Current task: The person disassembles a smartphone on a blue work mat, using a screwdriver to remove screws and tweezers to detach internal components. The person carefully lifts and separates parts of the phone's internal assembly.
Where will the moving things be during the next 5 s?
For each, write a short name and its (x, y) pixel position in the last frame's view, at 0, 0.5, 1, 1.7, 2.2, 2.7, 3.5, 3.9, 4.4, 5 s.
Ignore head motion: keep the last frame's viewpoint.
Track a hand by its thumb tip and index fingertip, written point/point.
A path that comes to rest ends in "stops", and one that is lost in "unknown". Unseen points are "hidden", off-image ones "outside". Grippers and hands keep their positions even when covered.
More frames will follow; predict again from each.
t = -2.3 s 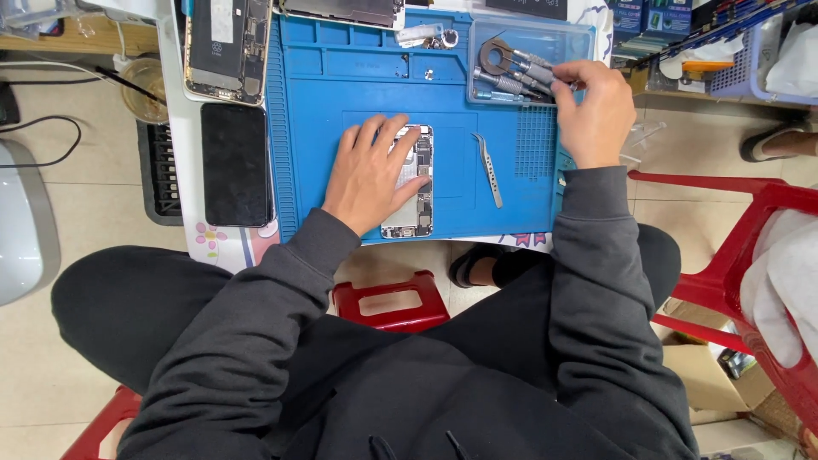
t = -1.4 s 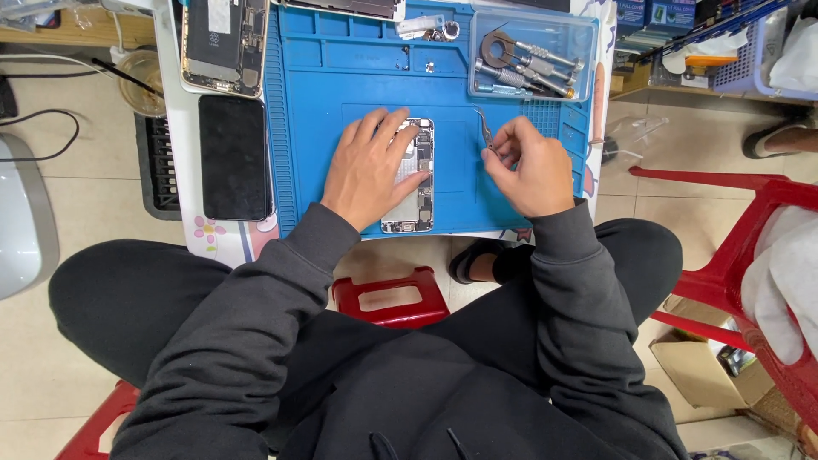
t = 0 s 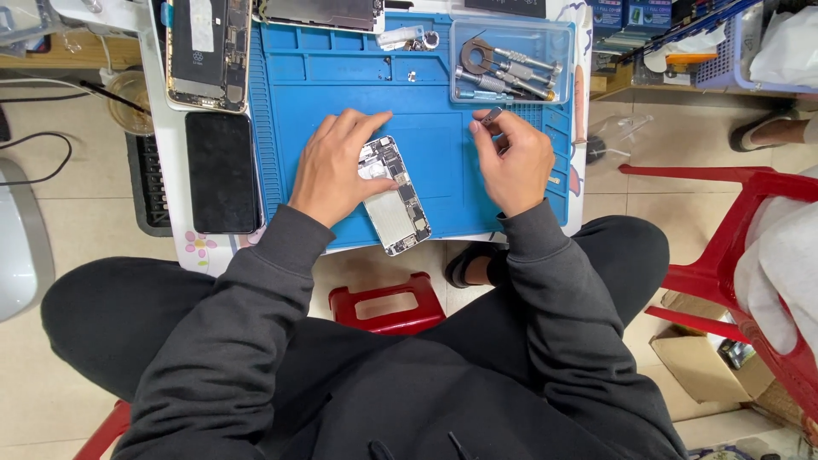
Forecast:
opened silver phone chassis: (394, 195) (390, 199) (392, 187) (410, 169) (414, 163) (432, 167) (431, 167) (426, 167) (421, 166) (419, 167)
curved metal tweezers: (493, 128) (492, 127) (494, 126) (502, 117) (511, 121) (481, 133) (471, 125) (454, 144) (428, 157) (431, 158)
left hand: (389, 188)/(387, 121) (387, 187)/(388, 133) (382, 171)/(370, 136) (401, 194)/(373, 124) (380, 191)/(365, 130) (384, 194)/(382, 148) (380, 193)/(379, 168) stops
right hand: (479, 120)/(476, 115) (479, 120)/(476, 116) (481, 120)/(478, 117) (492, 113)/(486, 117) (483, 114)/(483, 126) (461, 122)/(455, 131) (453, 114)/(446, 125) (430, 132)/(427, 136) (406, 147)/(405, 148) (409, 148)/(407, 149)

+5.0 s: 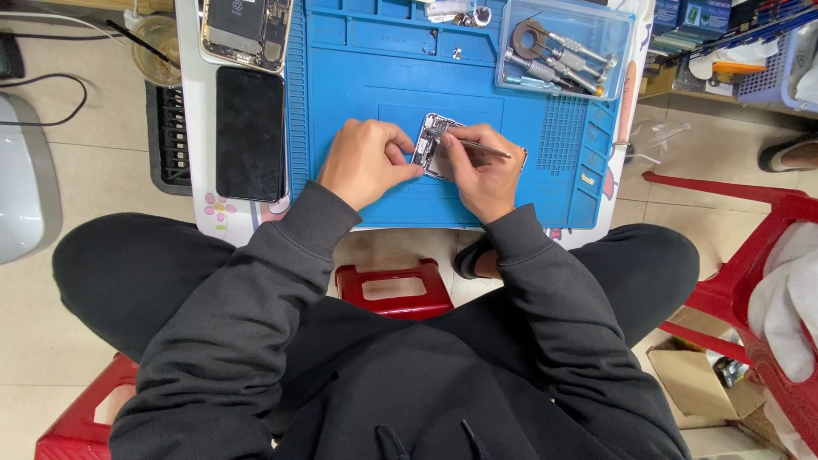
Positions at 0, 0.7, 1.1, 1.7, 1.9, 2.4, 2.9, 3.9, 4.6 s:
opened silver phone chassis: (455, 153) (461, 156) (461, 154) (461, 155) (461, 155) (458, 166) (450, 171) stops
curved metal tweezers: (473, 146) (491, 94) (490, 95) (490, 95) (496, 101) (501, 128) (480, 140) (463, 144) (461, 146)
left hand: (414, 171)/(410, 151) (425, 164)/(413, 156) (424, 163)/(411, 156) (415, 163)/(410, 152) (417, 161)/(411, 150) (424, 153)/(415, 130) (416, 153)/(419, 127) stops
right hand: (449, 132)/(447, 133) (475, 82)/(473, 73) (472, 83)/(471, 74) (476, 80)/(472, 72) (478, 85)/(473, 77) (485, 114)/(483, 113) (460, 127)/(455, 123) (445, 131)/(435, 129) (446, 132)/(437, 131)

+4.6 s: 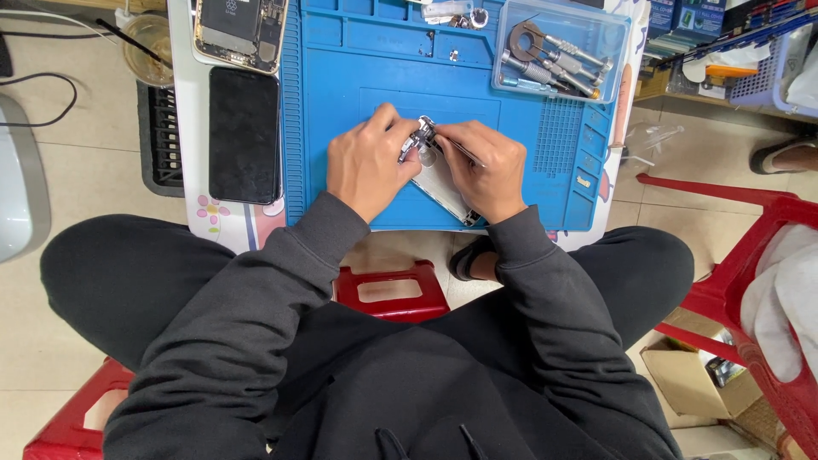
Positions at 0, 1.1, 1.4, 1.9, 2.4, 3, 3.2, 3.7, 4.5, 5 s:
curved metal tweezers: (458, 147) (460, 133) (462, 130) (458, 129) (459, 137) (462, 131) (463, 131) (463, 134) (462, 136) (470, 132)

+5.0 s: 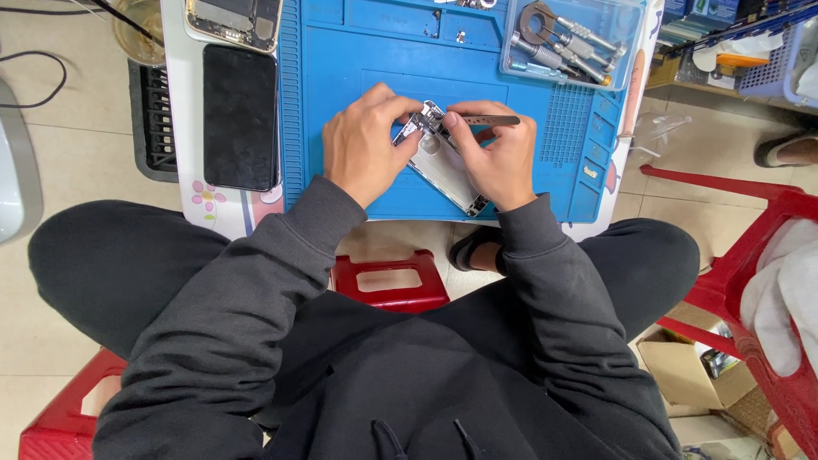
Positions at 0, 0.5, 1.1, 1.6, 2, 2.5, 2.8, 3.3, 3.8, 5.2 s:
curved metal tweezers: (478, 120) (480, 123) (481, 123) (479, 123) (486, 121) (497, 114) (482, 120) (512, 116) (487, 100) (460, 129)
left hand: (414, 134)/(421, 113) (414, 133)/(419, 112) (420, 131)/(418, 109) (421, 130)/(419, 111) (420, 131)/(418, 111) (420, 131)/(422, 111) (424, 125)/(417, 129) (392, 96)/(387, 102) (419, 118)/(414, 108) (424, 131)/(418, 111)
right hand: (452, 112)/(446, 110) (451, 112)/(446, 110) (453, 114)/(443, 121) (451, 114)/(443, 118) (455, 113)/(447, 121) (468, 107)/(461, 109) (455, 114)/(451, 109) (487, 106)/(488, 86) (490, 108)/(517, 54) (457, 127)/(453, 126)

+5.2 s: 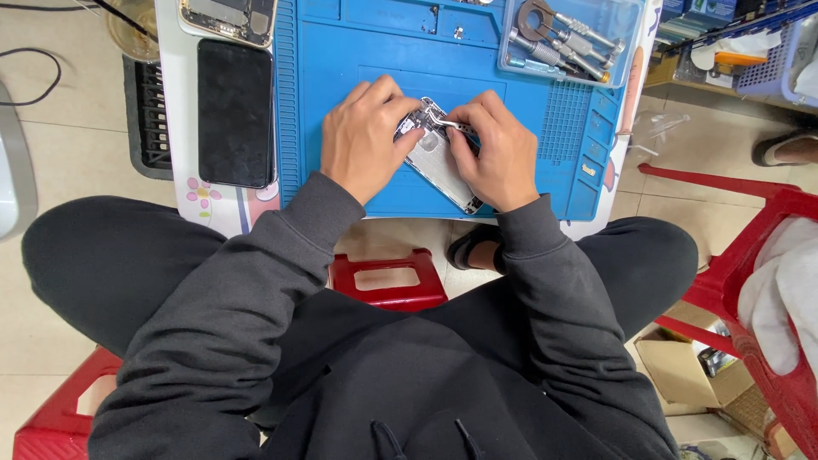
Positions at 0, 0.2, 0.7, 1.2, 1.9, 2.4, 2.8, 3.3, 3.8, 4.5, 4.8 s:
curved metal tweezers: (458, 126) (459, 126) (458, 127) (453, 124) (463, 122) (458, 133) (456, 136) (458, 135) (459, 138) (508, 117) (526, 118)
left hand: (422, 128)/(416, 108) (421, 131)/(417, 106) (418, 132)/(416, 110) (416, 135)/(414, 108) (415, 136)/(414, 107) (415, 135)/(414, 106) (415, 135)/(415, 104) (415, 136)/(414, 103) (415, 108)/(413, 90) (427, 113)/(430, 105) (431, 121)/(438, 105)
right hand: (455, 124)/(451, 123) (452, 124)/(448, 122) (452, 126)/(453, 126) (437, 120)/(436, 103) (454, 120)/(446, 115) (447, 128)/(446, 111) (443, 130)/(446, 117) (443, 128)/(444, 119) (443, 129)/(448, 120) (503, 121)/(504, 108) (535, 161)/(529, 78)

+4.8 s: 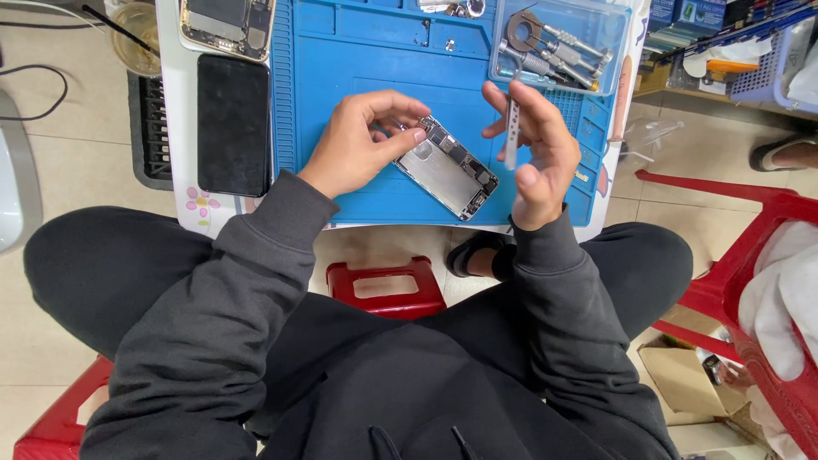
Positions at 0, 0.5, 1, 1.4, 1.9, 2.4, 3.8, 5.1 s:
curved metal tweezers: (513, 126) (497, 112) (499, 117) (483, 151) (472, 156) (477, 153) (509, 93) (505, 98)
right hand: (521, 168)/(515, 88) (483, 114)/(476, 105) (483, 116)/(483, 111) (453, 142)/(454, 134) (444, 143)/(443, 137) (446, 140)/(447, 139) (491, 80)/(491, 76) (492, 82)/(489, 78)

